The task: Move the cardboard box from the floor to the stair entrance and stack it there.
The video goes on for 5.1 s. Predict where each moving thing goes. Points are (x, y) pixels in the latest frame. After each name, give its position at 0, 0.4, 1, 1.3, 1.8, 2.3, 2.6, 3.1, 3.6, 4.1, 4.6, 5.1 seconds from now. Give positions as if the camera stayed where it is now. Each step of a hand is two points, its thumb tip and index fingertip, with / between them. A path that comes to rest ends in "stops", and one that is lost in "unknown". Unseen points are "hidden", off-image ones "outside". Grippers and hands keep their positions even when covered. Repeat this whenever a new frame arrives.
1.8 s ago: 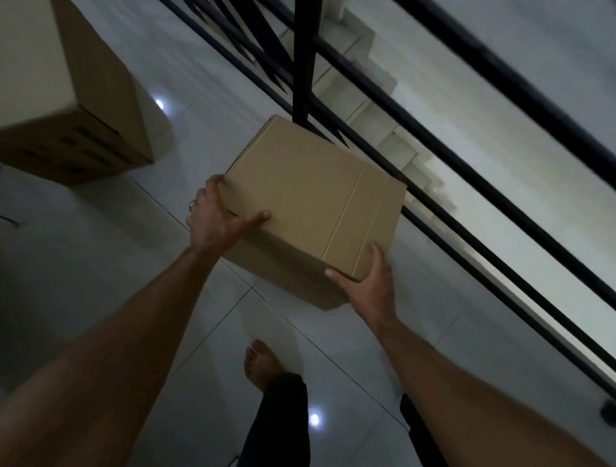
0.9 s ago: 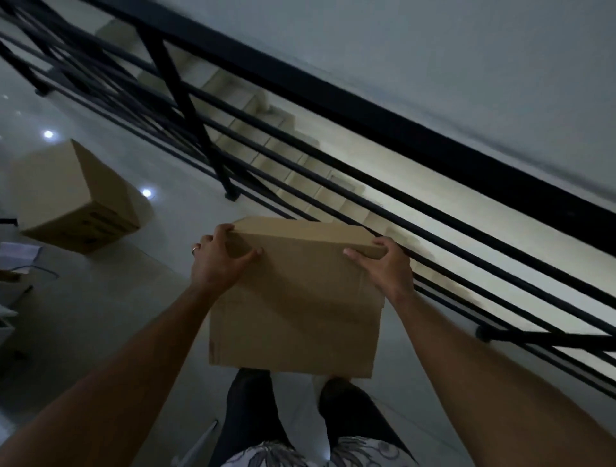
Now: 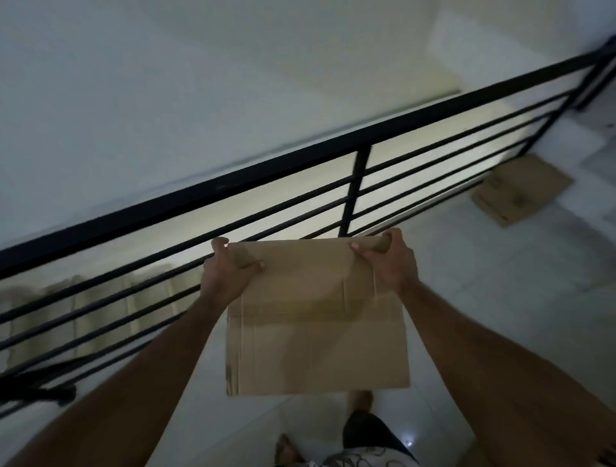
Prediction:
plain taped cardboard box: (316, 316) (442, 269) (609, 211) outside outside outside outside (601, 207) (601, 200) (601, 198) (602, 198) (615, 191)
left hand: (265, 264)/(228, 245) (405, 212)/(373, 190) (585, 163)/(559, 139) outside outside outside outside outside (574, 217)/(576, 207) (569, 213)/(563, 200) (571, 214)/(564, 200) (587, 210)/(582, 197)
right hand: (352, 243)/(379, 236) (501, 215)/(522, 219) outside outside outside outside outside (598, 241)/(586, 247) (598, 233)/(585, 239) (594, 230)/(587, 239) (590, 234)/(594, 240) (600, 220)/(608, 234)

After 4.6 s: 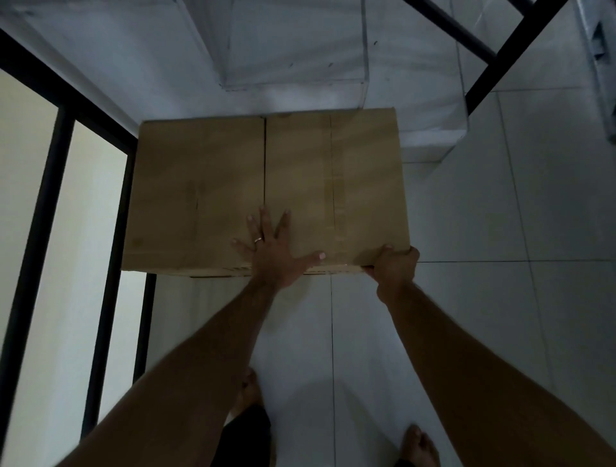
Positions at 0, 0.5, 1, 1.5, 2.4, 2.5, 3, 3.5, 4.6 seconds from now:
left hand: (324, 254)/(285, 211) (343, 267)/(302, 211) outside/(547, 163) unknown
right hand: (388, 250)/(402, 246) (384, 251)/(420, 252) outside unknown

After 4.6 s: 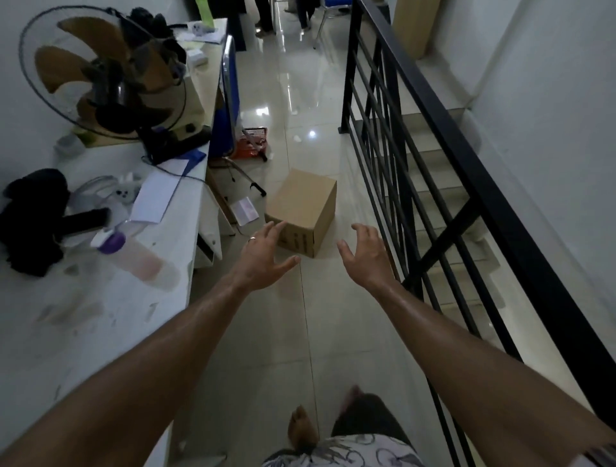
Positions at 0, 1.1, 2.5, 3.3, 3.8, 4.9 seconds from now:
printed cardboard box: (302, 210) (302, 210) (317, 191) (335, 203) (363, 266) outside
left hand: (300, 257)/(283, 219) (291, 203)/(280, 196) (307, 182)/(289, 174) (312, 197)/(290, 180) (327, 284)/(306, 247) outside
right hand: (340, 239)/(354, 226) (308, 203)/(317, 201) (328, 188)/(341, 180) (354, 201)/(375, 190) (389, 296)/(422, 282) outside

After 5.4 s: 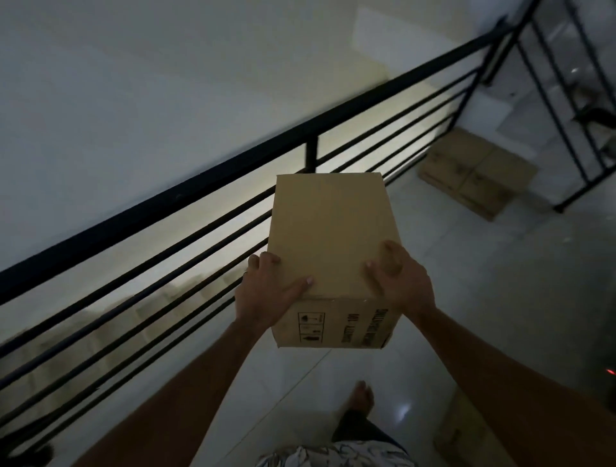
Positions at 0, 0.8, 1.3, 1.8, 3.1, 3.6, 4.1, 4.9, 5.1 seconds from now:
printed cardboard box: (332, 258) (554, 169) (578, 120) (570, 106) (491, 116) (479, 126) (479, 126) hidden hidden
left hand: (311, 279)/(277, 260) (555, 163)/(536, 131) (590, 100)/(582, 79) (597, 69)/(591, 59) (523, 115)/(527, 106) (503, 133)/(509, 126) (504, 139)/(512, 127) (582, 206)/(597, 201) (604, 246)/outside
right hand: (366, 259)/(385, 240) (602, 186)/outside (607, 132)/(615, 143) (604, 112)/(605, 126) (516, 132)/(507, 139) (492, 141)/(492, 144) (499, 143)/(502, 145) (594, 204)/(608, 211) outside

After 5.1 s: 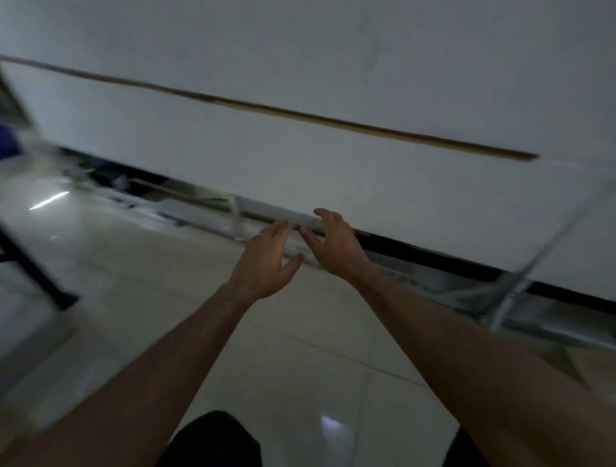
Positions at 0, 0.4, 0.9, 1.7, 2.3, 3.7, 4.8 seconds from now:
left hand: (301, 253)/(293, 224) (536, 296)/(530, 266) outside outside outside outside outside
right hand: (304, 229)/(317, 212) (551, 284)/(566, 272) outside outside outside outside outside

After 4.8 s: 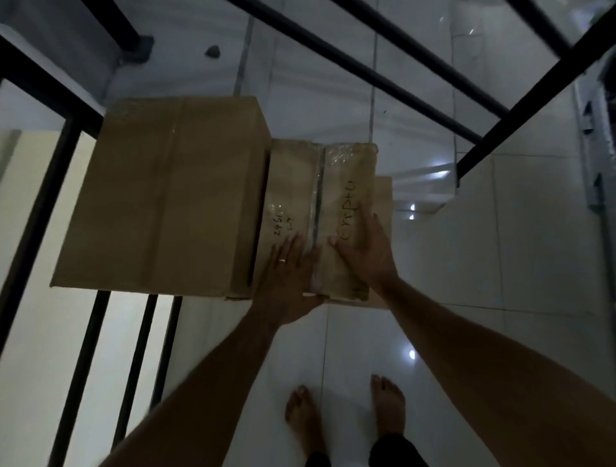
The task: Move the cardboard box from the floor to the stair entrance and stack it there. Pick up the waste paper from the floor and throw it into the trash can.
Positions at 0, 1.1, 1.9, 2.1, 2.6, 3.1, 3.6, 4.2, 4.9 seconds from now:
left hand: (331, 295)/(317, 240) (138, 372)/(23, 296) unknown
right hand: (329, 236)/(363, 197) (149, 327)/(173, 231) unknown

